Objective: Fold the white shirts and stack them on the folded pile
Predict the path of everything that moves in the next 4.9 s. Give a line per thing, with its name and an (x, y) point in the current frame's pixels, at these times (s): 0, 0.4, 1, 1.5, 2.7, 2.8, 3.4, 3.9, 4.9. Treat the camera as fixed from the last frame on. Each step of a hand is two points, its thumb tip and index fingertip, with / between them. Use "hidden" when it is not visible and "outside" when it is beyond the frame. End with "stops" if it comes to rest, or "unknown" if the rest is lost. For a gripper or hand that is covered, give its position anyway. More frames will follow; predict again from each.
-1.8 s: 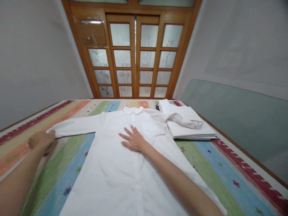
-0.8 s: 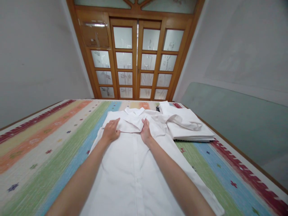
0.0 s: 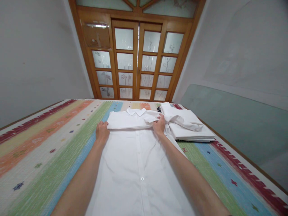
white long-sleeved collared shirt: (139, 152) (139, 153) (137, 152) (136, 149) (135, 149) (136, 149) (137, 152) (131, 153) (130, 153)
left hand: (104, 129)/(109, 125) (113, 130)/(115, 126) (114, 123)/(114, 123) (117, 113)/(117, 115) (113, 112)/(113, 113) (116, 113)/(115, 112) (121, 124)/(118, 121) (109, 125)/(110, 123) (108, 124)/(107, 124)
right hand: (156, 122)/(158, 114) (160, 117)/(160, 110) (141, 130)/(142, 124) (140, 130)/(142, 124) (140, 129)/(143, 124) (139, 129)/(143, 124) (137, 130)/(142, 124) (132, 131)/(137, 125) (139, 126)/(141, 121)

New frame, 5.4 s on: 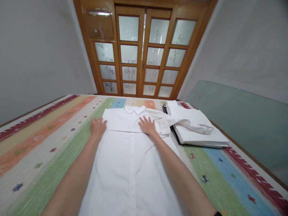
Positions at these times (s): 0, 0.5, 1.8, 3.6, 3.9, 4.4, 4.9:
left hand: (106, 121)/(103, 120) (103, 120)/(102, 120) (106, 121)/(107, 122) (150, 131)/(150, 126) (150, 131)/(150, 126) (162, 154)/(161, 141) (161, 152)/(161, 141)
right hand: (139, 123)/(139, 118) (141, 119)/(141, 117) outside/(185, 188) outside outside (173, 158)/(173, 161) (182, 121)/(185, 111)

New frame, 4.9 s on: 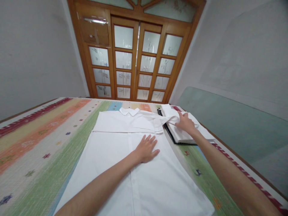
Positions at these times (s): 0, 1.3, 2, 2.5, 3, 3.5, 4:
left hand: (160, 151)/(158, 141) (153, 120)/(153, 121) (154, 119)/(154, 117) (156, 118)/(159, 116) (154, 116)/(156, 112) (154, 121)/(156, 120) (159, 130)/(156, 123)
right hand: (176, 122)/(178, 113) (189, 121)/(191, 122) (237, 108)/(218, 114) (217, 143)/(207, 135) (228, 110)/(221, 111) (205, 123)/(202, 126) (200, 113)/(205, 112)

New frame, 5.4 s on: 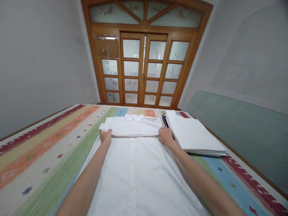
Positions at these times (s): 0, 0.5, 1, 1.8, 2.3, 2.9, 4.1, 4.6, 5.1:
left hand: (111, 130)/(108, 127) (111, 130)/(105, 126) (112, 130)/(104, 126) (112, 131)/(103, 125) (110, 130)/(99, 127) (110, 129)/(101, 125) (110, 125)/(110, 122) (112, 122)/(110, 120) (112, 119)/(112, 119)
right hand: (161, 134)/(160, 133) (159, 123)/(155, 122) (160, 120)/(159, 118) (157, 134)/(155, 133) (159, 131)/(157, 131) (162, 131)/(160, 131) (159, 128)/(162, 131) (143, 141)/(142, 139) (150, 135)/(149, 134)

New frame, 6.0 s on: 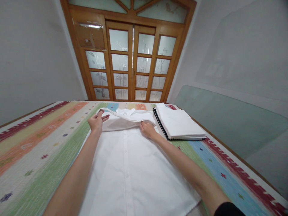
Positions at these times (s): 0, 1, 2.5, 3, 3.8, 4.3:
left hand: (103, 112)/(103, 112) (98, 122)/(100, 121) (101, 126)/(103, 124) (101, 126)/(103, 123) (100, 126)/(101, 123) (100, 126)/(100, 123)
right hand: (140, 125)/(141, 125) (147, 127)/(149, 128) (150, 113)/(150, 113) (151, 112)/(151, 111) (151, 111)/(150, 111) (142, 117)/(146, 114)

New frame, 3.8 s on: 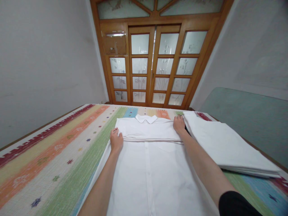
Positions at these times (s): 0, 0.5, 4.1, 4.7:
right hand: (176, 121)/(174, 119) (164, 127)/(170, 124) (171, 119)/(171, 115) (175, 119)/(172, 117)

